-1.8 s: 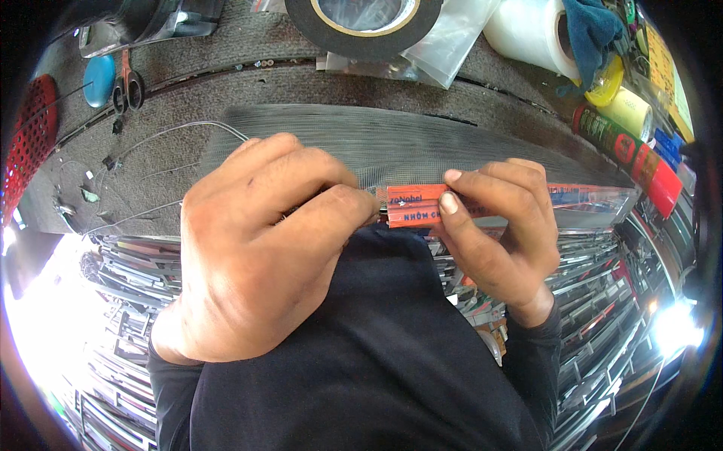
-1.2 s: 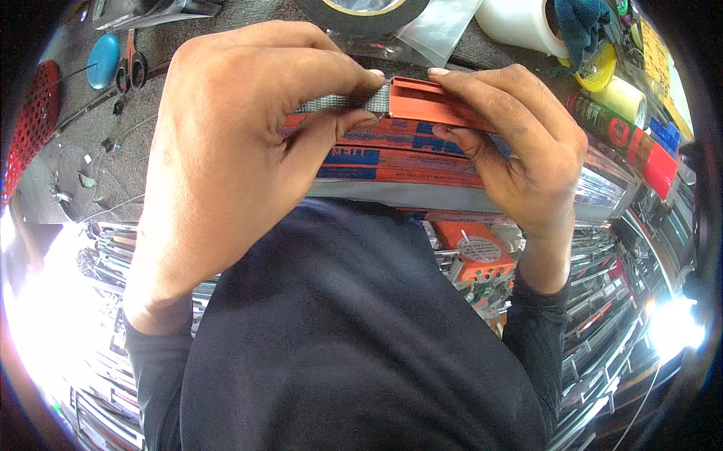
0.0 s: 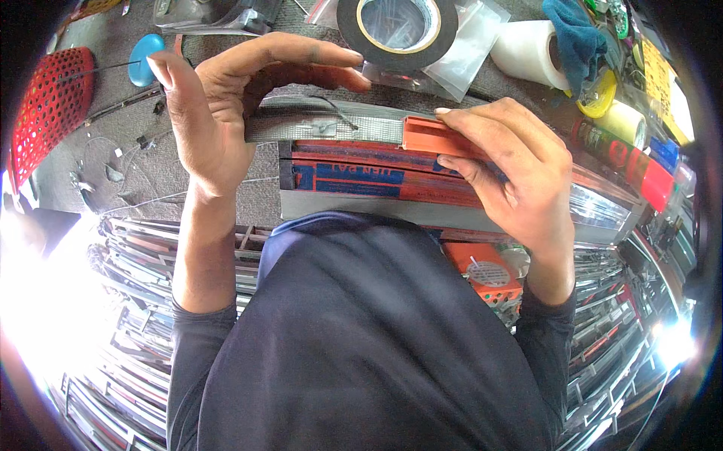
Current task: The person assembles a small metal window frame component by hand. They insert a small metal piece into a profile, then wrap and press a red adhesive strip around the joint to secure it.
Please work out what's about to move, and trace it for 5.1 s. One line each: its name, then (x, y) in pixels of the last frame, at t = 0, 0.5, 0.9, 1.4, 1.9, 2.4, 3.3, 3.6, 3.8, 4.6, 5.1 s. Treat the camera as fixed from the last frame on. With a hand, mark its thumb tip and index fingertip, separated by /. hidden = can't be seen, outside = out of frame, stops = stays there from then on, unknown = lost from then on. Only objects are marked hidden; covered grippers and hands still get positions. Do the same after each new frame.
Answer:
long orange aluminium profile: (443, 138) (440, 135) (449, 121) (449, 123) (450, 127) (438, 179) (424, 196) (421, 192) (416, 189) (380, 163) (378, 160)
grey pleated mesh screen: (350, 124) (355, 126) (381, 112) (387, 118) (386, 121) (414, 131) (413, 140) (414, 140) (408, 138) (377, 124) (354, 124)
thin grey cord: (333, 110) (327, 116) hidden hidden hidden hidden (197, 118) (197, 118) (197, 118) hidden hidden
left hand: (127, 71)/(338, 69) (105, 77)/(336, 80) (344, 127)/(354, 93) (315, 140)/(354, 98) (319, 135)/(360, 102) (349, 188)/(371, 147) (353, 209)/(366, 177) (346, 201)/(357, 171) (346, 195)/(358, 169) (326, 166)/(333, 144) (313, 172)/(320, 151)
right hand: (447, 162)/(446, 114) (435, 164)/(435, 109) (440, 146)/(442, 92) (440, 149)/(440, 93) (437, 156)/(438, 95) (435, 187)/(438, 147) (433, 207)/(429, 179) (430, 202)/(425, 175) (424, 195)/(418, 169) (411, 188)/(397, 147) (408, 184)/(392, 143)

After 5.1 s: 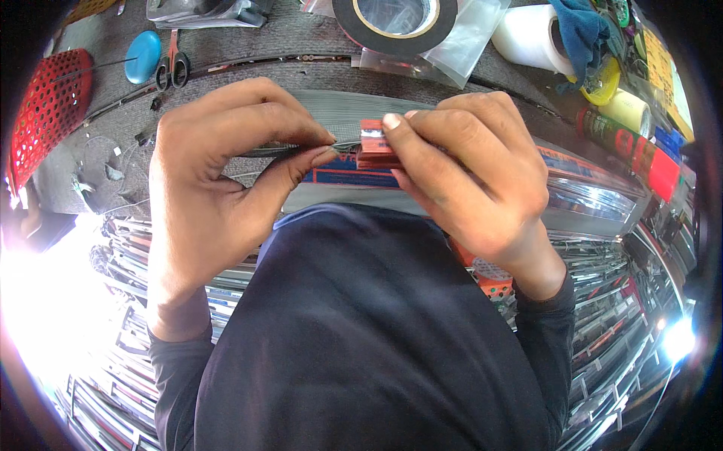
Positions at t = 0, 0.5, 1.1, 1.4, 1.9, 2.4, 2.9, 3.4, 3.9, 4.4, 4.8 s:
long orange aluminium profile: (378, 147) (367, 144) (374, 143) (370, 148) (395, 142) (403, 110) (424, 100) (404, 190) (393, 203) (386, 203) (389, 193)
grey pleated mesh screen: (352, 109) (348, 107) (356, 104) (351, 107) (323, 117) (310, 109) (313, 96) (375, 133) (375, 137) (376, 131) (370, 128)
thin grey cord: hidden hidden hidden hidden hidden (362, 86) (360, 69) (321, 156) (204, 118) stops
left hand: (311, 160)/(317, 138) (314, 149)/(305, 132) (338, 139)/(333, 129) (335, 142)/(330, 134) (179, 27)/(344, 72) (323, 109)/(327, 74) (327, 112)/(324, 75) (316, 202)/(323, 171) (315, 212)/(328, 182) (321, 220)/(334, 193) (318, 211)/(320, 184)
right hand: (411, 172)/(392, 127) (402, 166)/(383, 122) (402, 162)/(378, 121) (390, 158)/(379, 127) (397, 157)/(379, 110) (394, 133)/(369, 78) (398, 116)/(393, 76) (408, 203)/(407, 160) (412, 209)/(411, 179) (404, 207)/(398, 178) (403, 203)/(394, 171)

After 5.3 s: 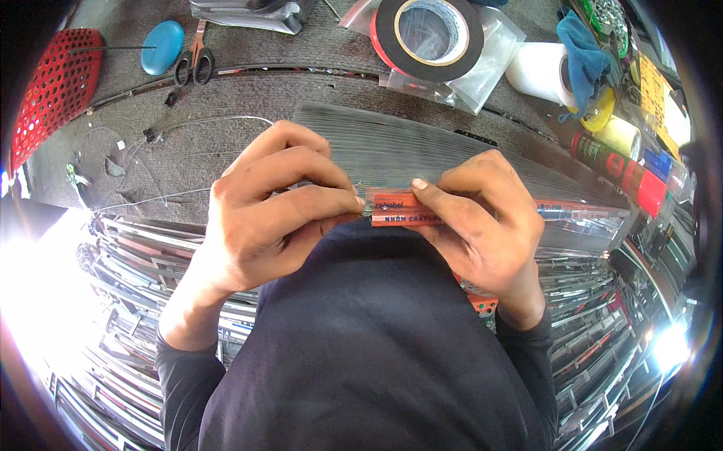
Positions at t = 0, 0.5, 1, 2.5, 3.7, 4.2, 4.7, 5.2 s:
long orange aluminium profile: (407, 210) (402, 212) (404, 218) (422, 222) (460, 157) (448, 158) (425, 133) (437, 82)
grey pleated mesh screen: (401, 149) (397, 150) (398, 151) (391, 163) (347, 146) (351, 137) (339, 121) (358, 105)
thin grey cord: (220, 118) (220, 118) (220, 118) (220, 118) (220, 118) (338, 113) (269, 127) (195, 74)
left hand: (337, 217)/(355, 197) (330, 222)/(357, 199) (339, 225)/(349, 201) (346, 236)/(356, 210) (359, 182)/(365, 119) (314, 163)/(320, 112) (236, 132)/(227, 121) (124, 107)/(120, 102)
right hand: (417, 227)/(414, 185) (413, 216)/(414, 191) (411, 226)/(413, 198) (413, 243)/(425, 194) (429, 182)/(431, 128) (437, 178)/(423, 130) (413, 150)/(414, 107) (415, 96)/(420, 56)

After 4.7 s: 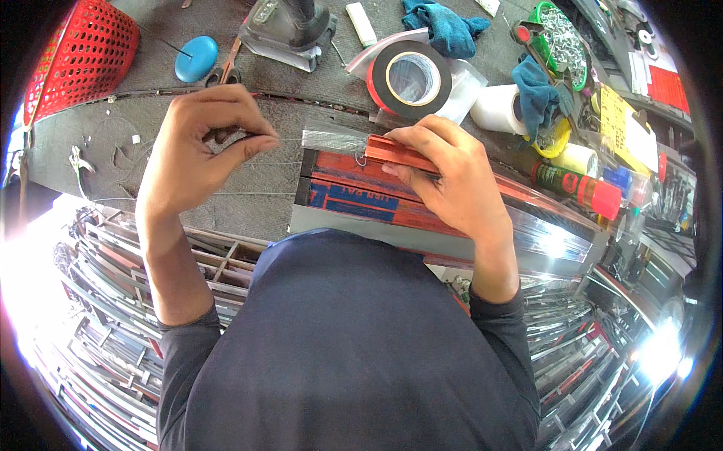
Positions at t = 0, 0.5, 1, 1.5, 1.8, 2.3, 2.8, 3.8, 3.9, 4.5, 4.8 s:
long orange aluminium profile: (404, 156) (415, 117) (418, 135) (438, 121) (433, 138) (416, 155) (471, 197) (401, 139) (399, 140) (408, 174) (404, 199)
grey pleated mesh screen: (339, 143) (355, 132) (346, 129) (371, 131) (362, 139) (351, 145) (335, 144) (342, 130) (340, 129) (342, 159) (392, 146)
thin grey cord: (288, 139) (223, 89) (184, 206) (184, 206) (182, 189) (201, 172) (235, 142) (222, 124) (214, 123) (233, 130) (233, 130)
left hand: (262, 138)/(257, 127) (152, 102)/(149, 97) (328, 140)/(305, 108) (358, 122)/(340, 89) (260, 45)/(357, 69) (343, 69)/(379, 102) (360, 167)/(357, 164) (343, 156)/(333, 144) (337, 152)/(327, 129) (344, 178)/(351, 156) (349, 204)/(355, 175)
right hand: (395, 169)/(397, 135) (398, 127)/(404, 97) (398, 144)/(407, 115) (419, 129)/(430, 97) (414, 145)/(430, 112) (401, 169)/(415, 134) (376, 173)/(385, 153) (409, 162)/(402, 126) (407, 163)/(401, 127) (411, 191)/(404, 150) (411, 204)/(403, 168)

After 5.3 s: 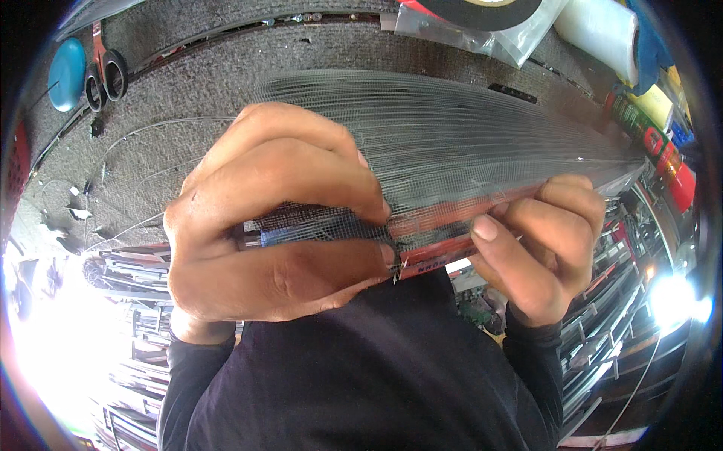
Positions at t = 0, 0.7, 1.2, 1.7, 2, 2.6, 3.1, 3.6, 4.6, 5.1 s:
long orange aluminium profile: (441, 250) (444, 197) (440, 162) (443, 171) (451, 180) (474, 217) (471, 210) (491, 235) (494, 149) (394, 36)
grey pleated mesh screen: (435, 147) (425, 100) (418, 86) (421, 89) (432, 92) (460, 112) (458, 110) (474, 123) (418, 116) (289, 43)
left hand: (367, 296)/(362, 257) (362, 253)/(363, 235) (329, 213)/(348, 211) (346, 227)/(354, 226) (345, 244)/(355, 238) (360, 276)/(382, 275) (358, 265)/(368, 263) (366, 293)/(382, 286) (348, 226)/(349, 166) (296, 101)/(285, 28)
right hand: (454, 240)/(472, 229) (454, 223)/(453, 200) (454, 209)/(448, 185) (456, 213)/(449, 195) (449, 212)/(446, 197) (460, 236)/(458, 226) (460, 230)/(452, 220) (465, 250)/(465, 238) (479, 205)/(496, 143) (437, 97)/(432, 37)

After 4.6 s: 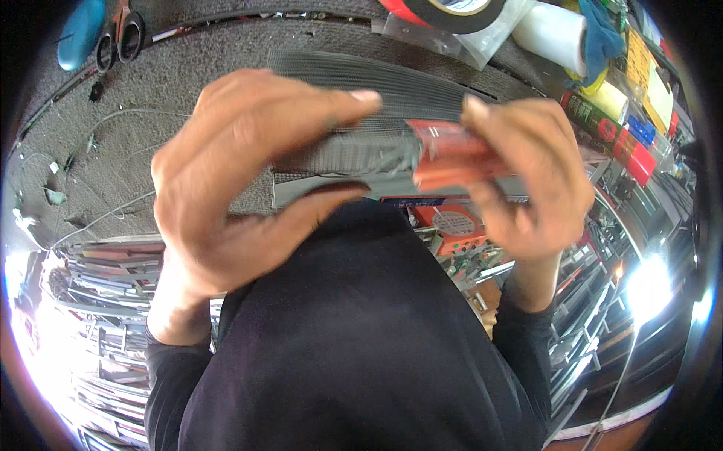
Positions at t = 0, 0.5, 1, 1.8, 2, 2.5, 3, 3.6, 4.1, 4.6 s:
long orange aluminium profile: (458, 156) (369, 52) (471, 62) (474, 60) (489, 58) stops
grey pleated mesh screen: (384, 130) (267, 54) (458, 78) (454, 56) stops
thin grey cord: (141, 110) (141, 110) (251, 18) (179, 27) (197, 24) hidden hidden hidden hidden hidden
left hand: (341, 187)/(357, 114) (301, 78)/(304, 17) (217, 32)/(210, 29) (119, 47)/(111, 36) (144, 32)/(122, 6) (525, 163)/(539, 152) (534, 153)/(552, 125) (543, 160)/(559, 131) (534, 153)/(557, 127) (533, 150)/(557, 126)
right hand: (454, 171)/(466, 108) (416, 84)/(415, 36) (378, 53)/(387, 25) (422, 72)/(452, 62) (535, 127)/(535, 128) (588, 158)/(580, 161) (573, 147)/(572, 148) (595, 160)/(592, 161) (585, 164)/(577, 167) (568, 154)/(564, 158)

